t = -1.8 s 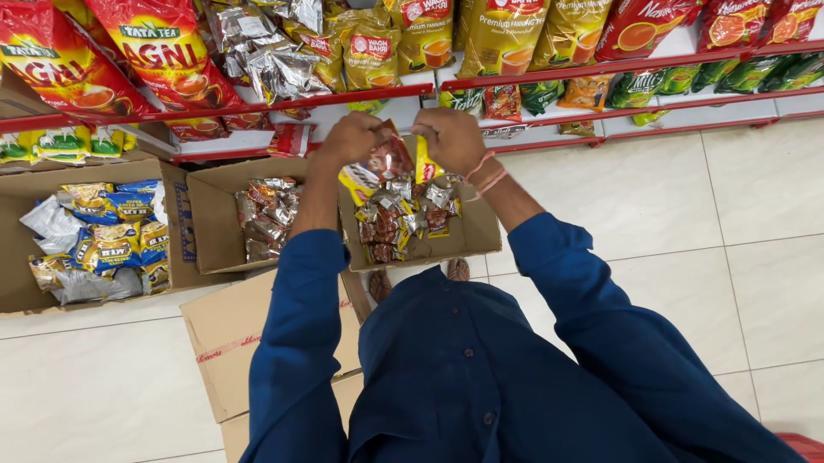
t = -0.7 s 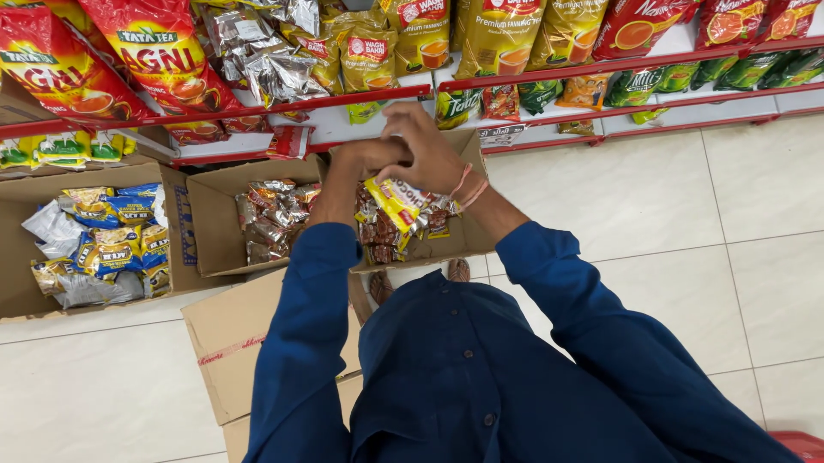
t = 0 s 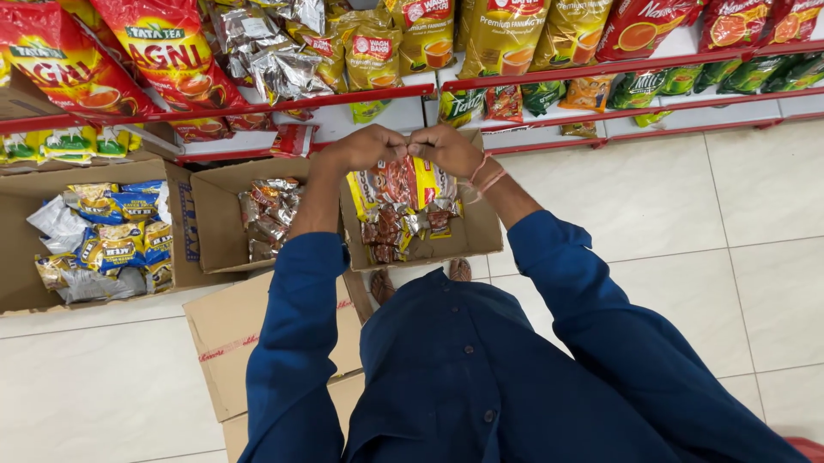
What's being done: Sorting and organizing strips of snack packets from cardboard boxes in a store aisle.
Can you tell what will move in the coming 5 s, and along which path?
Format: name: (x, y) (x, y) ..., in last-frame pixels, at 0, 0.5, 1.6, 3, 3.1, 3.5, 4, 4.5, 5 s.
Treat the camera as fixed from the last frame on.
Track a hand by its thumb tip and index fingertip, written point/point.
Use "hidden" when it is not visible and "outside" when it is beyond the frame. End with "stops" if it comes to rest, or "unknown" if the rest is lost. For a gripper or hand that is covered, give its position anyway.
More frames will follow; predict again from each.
yellow and brown Chocos packet strip: (404, 184) (404, 175) (397, 182) (398, 192) (401, 190) (405, 180) (436, 167) (406, 183) (407, 205)
left hand: (403, 155)/(408, 159) (408, 143)/(403, 151) (398, 147)/(396, 139) (402, 166)/(403, 173) (403, 165)/(406, 170) (403, 159)/(401, 161) (370, 137)/(366, 147) (392, 141)/(397, 153) (398, 133)/(418, 155)
right hand: (407, 150)/(414, 156) (413, 140)/(416, 143) (402, 147)/(399, 149) (406, 163)/(414, 168) (407, 160)/(416, 166) (409, 148)/(413, 151) (421, 134)/(427, 136) (394, 156)/(393, 154) (379, 188)/(380, 180)

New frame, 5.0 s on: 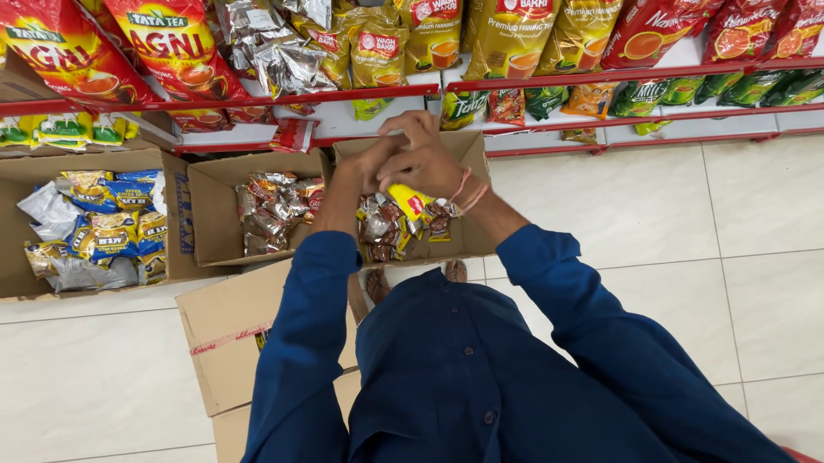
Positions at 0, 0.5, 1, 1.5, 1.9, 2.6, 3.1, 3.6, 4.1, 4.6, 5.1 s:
yellow and brown Chocos packet strip: (411, 205) (397, 199) (403, 188) (400, 185) (404, 178) (396, 189) (406, 237) hidden hidden hidden hidden
left hand: (404, 131)/(422, 155) (414, 162)/(421, 168) (402, 164)/(399, 167) (398, 155)/(397, 156) (390, 149)/(388, 146) (394, 152)/(396, 152) (396, 167)/(398, 158) (374, 233)/(365, 214) (408, 360)/(379, 360) outside (379, 460)/(370, 460)
right hand: (384, 186)/(386, 178) (404, 172)/(410, 161) (411, 156)/(418, 158) (411, 154)/(410, 156) (415, 149)/(417, 153) (403, 159)/(401, 160) (405, 180)/(400, 164) (394, 238)/(371, 227) (423, 367)/(391, 370) outside (382, 451)/(365, 457)

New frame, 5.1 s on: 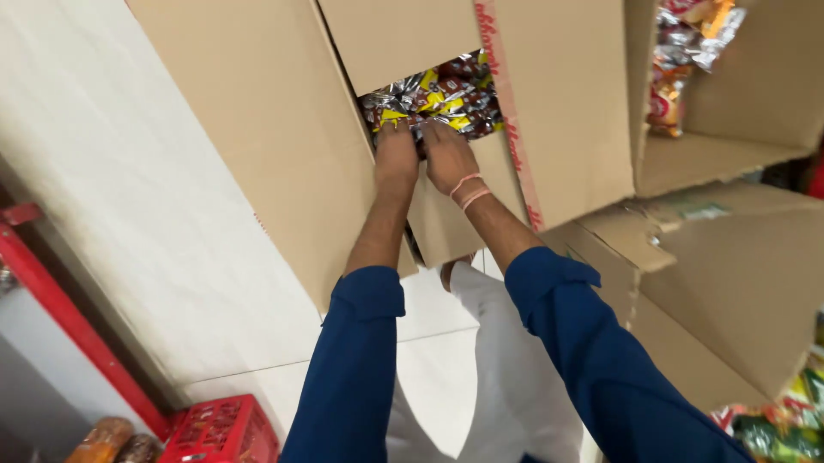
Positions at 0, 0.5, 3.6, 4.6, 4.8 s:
long yellow and brown Chocos packet strip: (427, 109) (439, 110) outside outside outside
left hand: (406, 138)/(403, 124) (419, 139)/(421, 128) outside outside outside
right hand: (432, 148)/(424, 122) (447, 140)/(442, 134) unknown

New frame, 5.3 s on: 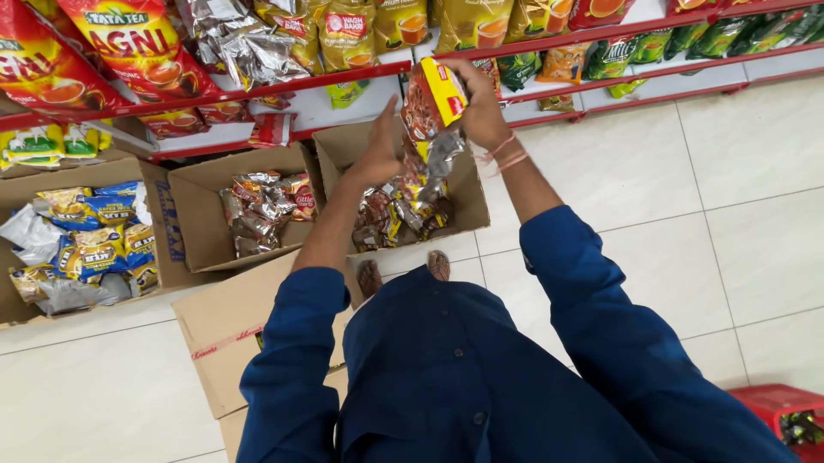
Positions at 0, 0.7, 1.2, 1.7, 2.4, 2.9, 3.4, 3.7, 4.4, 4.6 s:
long yellow and brown Chocos packet strip: (431, 116) (435, 141) (411, 188) (416, 165) (401, 188) (397, 164) (415, 152) (411, 150) (399, 180) (394, 187)
left hand: (414, 170)/(395, 94) (412, 150)/(417, 136) (430, 159)/(430, 162) (394, 172)/(393, 167) (412, 151)/(407, 159) (391, 133)/(387, 139) (368, 120)/(368, 130) (372, 118)/(370, 124) (392, 120)/(400, 131) (401, 148)/(405, 148)
right hand: (436, 105)/(436, 66) (478, 129)/(474, 74) (427, 184)/(411, 108) (460, 131)/(452, 98) (421, 155)/(415, 159) (395, 131)/(404, 135) (406, 107)/(417, 117) (398, 113)/(401, 116) (380, 156)/(378, 150) (372, 169)/(372, 129)

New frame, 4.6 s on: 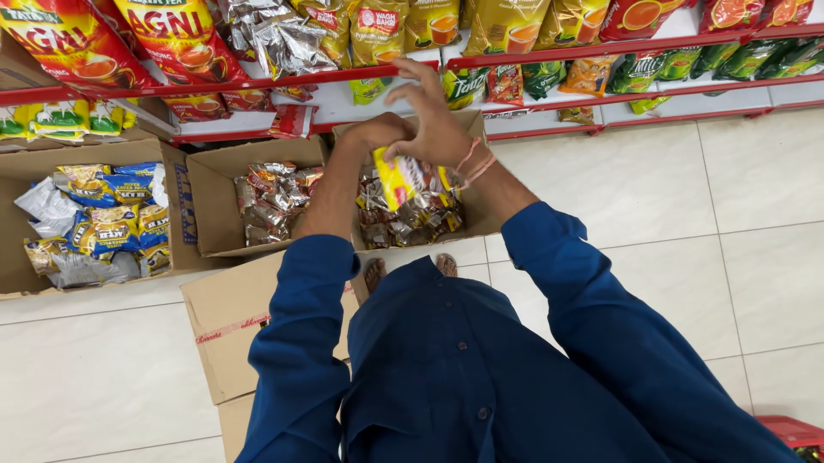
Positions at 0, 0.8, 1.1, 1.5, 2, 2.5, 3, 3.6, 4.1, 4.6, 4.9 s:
long yellow and brown Chocos packet strip: (404, 177) (406, 158) (410, 144) (446, 142) (410, 146) (406, 165) (402, 167) (408, 153) (422, 147) (408, 155) (403, 160)
left hand: (414, 140)/(418, 141) (406, 124)/(405, 126) (404, 109)/(403, 112) (373, 102)/(377, 100) (394, 109)/(396, 106) (408, 101)/(426, 126) (422, 137)/(418, 146) (404, 114)/(396, 128) (387, 109)/(387, 121) (392, 111)/(389, 113) (390, 95)/(390, 131)
right hand: (384, 155)/(388, 114) (409, 125)/(418, 132) (414, 104)/(417, 111) (433, 102)/(436, 106) (398, 107)/(396, 107) (380, 137)/(378, 136) (416, 118)/(405, 137) (410, 114)/(418, 122) (415, 109)/(422, 112) (392, 120)/(393, 118) (387, 124)/(387, 122)

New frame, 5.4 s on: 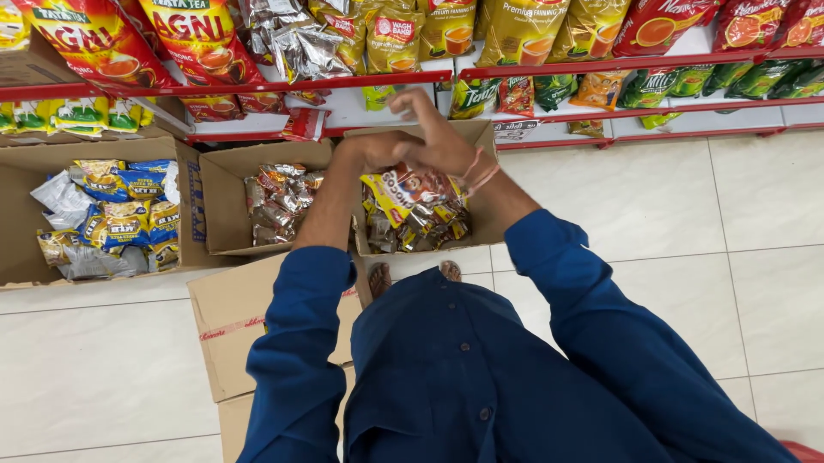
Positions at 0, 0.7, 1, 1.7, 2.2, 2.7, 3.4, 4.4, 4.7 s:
long yellow and brown Chocos packet strip: (408, 190) (416, 167) (419, 162) (448, 155) (414, 159) (402, 197) (397, 184) (436, 174) (413, 179)
left hand: (419, 169)/(426, 159) (422, 131)/(416, 139) (413, 126)/(408, 138) (367, 118)/(369, 117) (396, 112)/(386, 126) (415, 167)/(423, 162) (404, 155)/(406, 161) (386, 166)/(377, 157) (400, 152)/(397, 147)
right hand: (391, 159)/(395, 125) (424, 127)/(433, 141) (423, 120)/(430, 132) (432, 113)/(436, 117) (399, 127)/(396, 124) (376, 182)/(377, 151) (412, 141)/(416, 160) (418, 156)/(425, 153) (399, 155)/(405, 148)

